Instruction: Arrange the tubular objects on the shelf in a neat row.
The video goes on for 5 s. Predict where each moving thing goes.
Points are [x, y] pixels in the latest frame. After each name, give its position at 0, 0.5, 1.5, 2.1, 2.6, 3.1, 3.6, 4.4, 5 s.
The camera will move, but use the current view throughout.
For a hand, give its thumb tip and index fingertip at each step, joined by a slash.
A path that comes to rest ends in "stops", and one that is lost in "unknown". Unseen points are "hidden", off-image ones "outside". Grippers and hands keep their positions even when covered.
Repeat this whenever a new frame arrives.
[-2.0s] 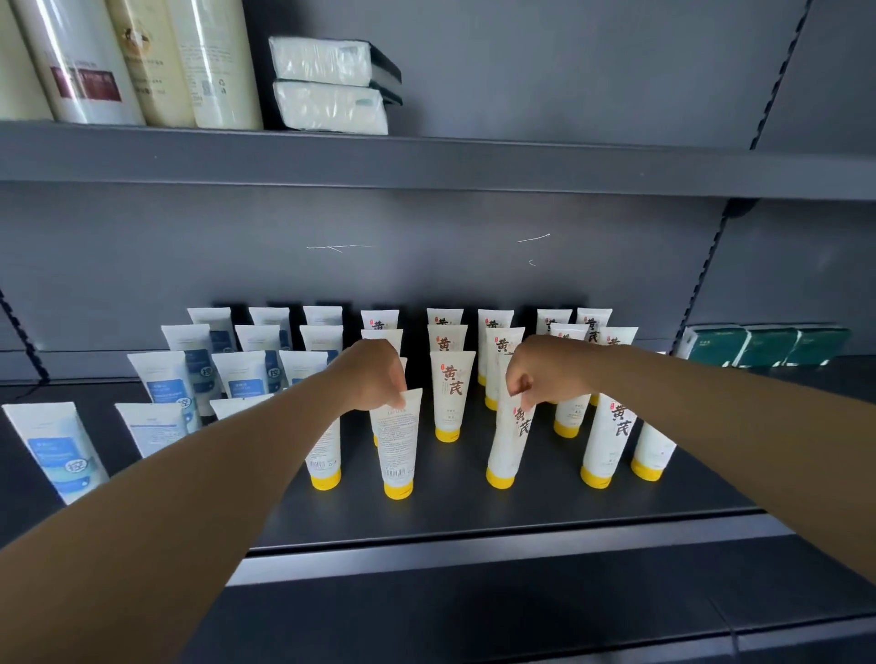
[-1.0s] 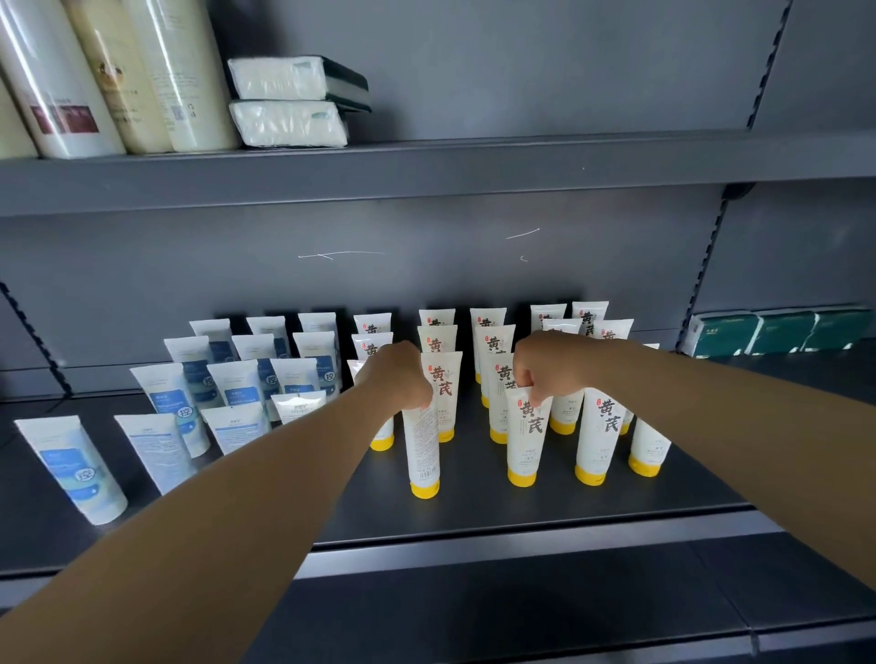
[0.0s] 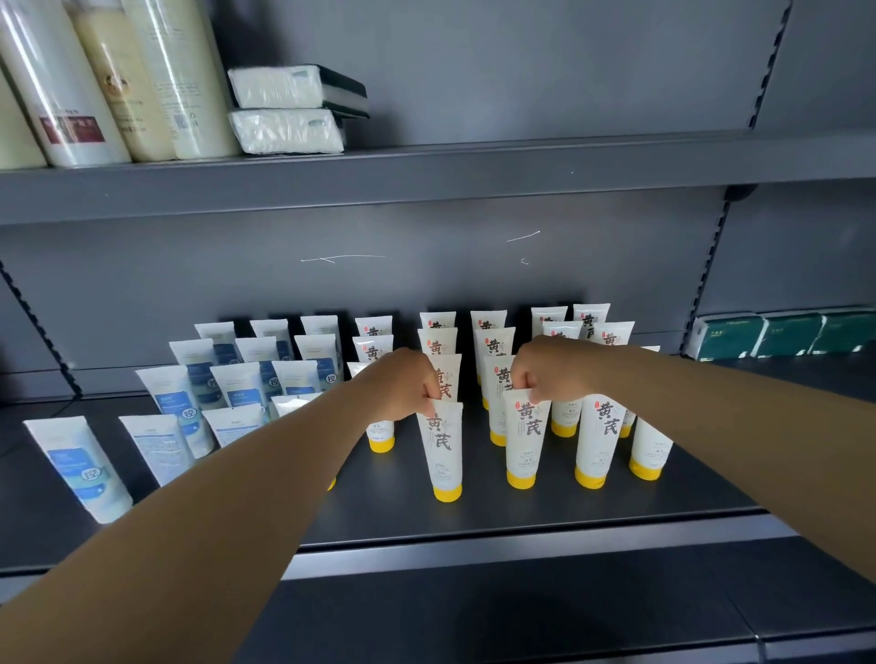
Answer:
white tube with yellow cap: [524, 438] [523, 437] [515, 458] stops
white tube with yellow cap: [293, 404] [293, 404] [293, 404] [293, 404] [293, 404] [259, 448] [281, 451] [338, 445] [339, 454]
white tube with blue label: [237, 422] [237, 422] [237, 422] [237, 422] [247, 456] stops
left hand: [434, 406]/[438, 397] [442, 403]/[445, 391] [365, 388]/[368, 370] [222, 406]/[227, 398] [245, 414]/[253, 400] [247, 416]/[256, 393] stops
right hand: [530, 394]/[542, 397] [530, 393]/[539, 397] [498, 369]/[488, 376] [333, 417]/[327, 412] [295, 398]/[285, 379] [297, 397]/[292, 401] [317, 396]/[313, 399] [377, 381]/[353, 392] [376, 398]/[367, 398]

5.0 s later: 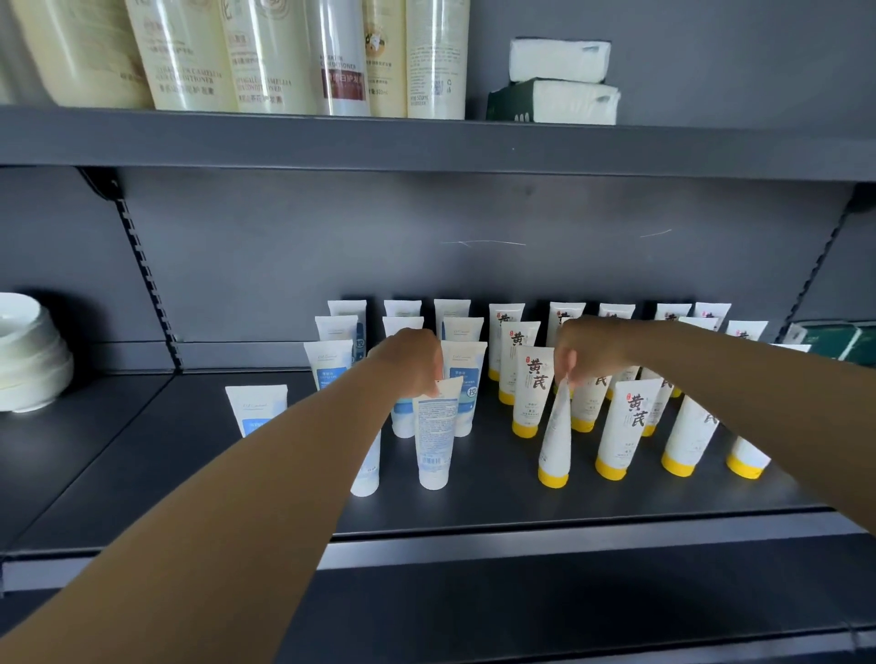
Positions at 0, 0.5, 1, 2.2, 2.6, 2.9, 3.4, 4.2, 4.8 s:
white tube with yellow cap: [557, 433] [552, 434] [549, 428] [550, 429] [552, 429] [553, 427] [550, 427] [536, 449] [536, 449]
white tube with blue label: [435, 433] [435, 431] [437, 432] [455, 432] [463, 431] stops
white tube with blue label: [368, 468] [368, 468] [368, 468] [368, 468] [368, 468] [368, 468] [368, 468] [368, 468] [334, 438]
white tube with blue label: [256, 408] [256, 408] [256, 408] [256, 408] [256, 408] [256, 408] [256, 408] [256, 408] [251, 441]
left hand: [436, 388]/[433, 370] [436, 386]/[432, 369] [435, 386]/[431, 372] [439, 376]/[467, 365] [459, 383]/[464, 373] [460, 382]/[454, 377] [464, 383]/[459, 376] [366, 354]/[365, 340] [268, 399]/[276, 384]
right hand: [571, 380]/[555, 380] [566, 394]/[564, 389] [564, 394]/[559, 386] [567, 395]/[574, 392] [569, 395]/[581, 391] [572, 395]/[569, 382] [565, 394]/[563, 380] [482, 348]/[472, 342] [354, 390]/[346, 384]

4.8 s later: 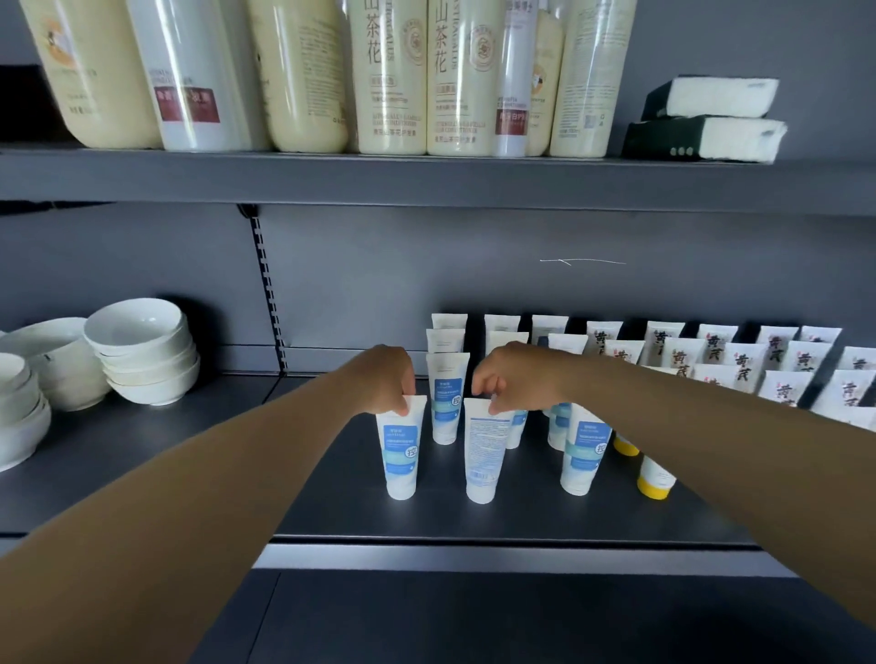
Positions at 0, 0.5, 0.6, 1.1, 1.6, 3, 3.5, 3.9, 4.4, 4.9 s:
white tube with blue label: [485, 449] [481, 448] [483, 447] [502, 442] [508, 439] [530, 442] stops
white tube with blue label: [401, 446] [391, 445] [391, 445] [391, 445] [391, 443] [400, 440] [437, 430] [455, 430] stops
left hand: [408, 407]/[409, 393] [408, 406]/[408, 393] [408, 406]/[409, 392] [409, 406]/[408, 393] [411, 404]/[409, 388] [409, 402]/[409, 391] [438, 398]/[440, 387] [453, 397]/[455, 385] stops
right hand: [492, 403]/[479, 397] [491, 406]/[500, 411] [493, 401]/[501, 409] [514, 403]/[513, 391] [514, 400]/[502, 381] [529, 396]/[531, 394] [532, 396]/[538, 391] [530, 395]/[537, 395] [525, 394]/[539, 395] [526, 379]/[534, 377]

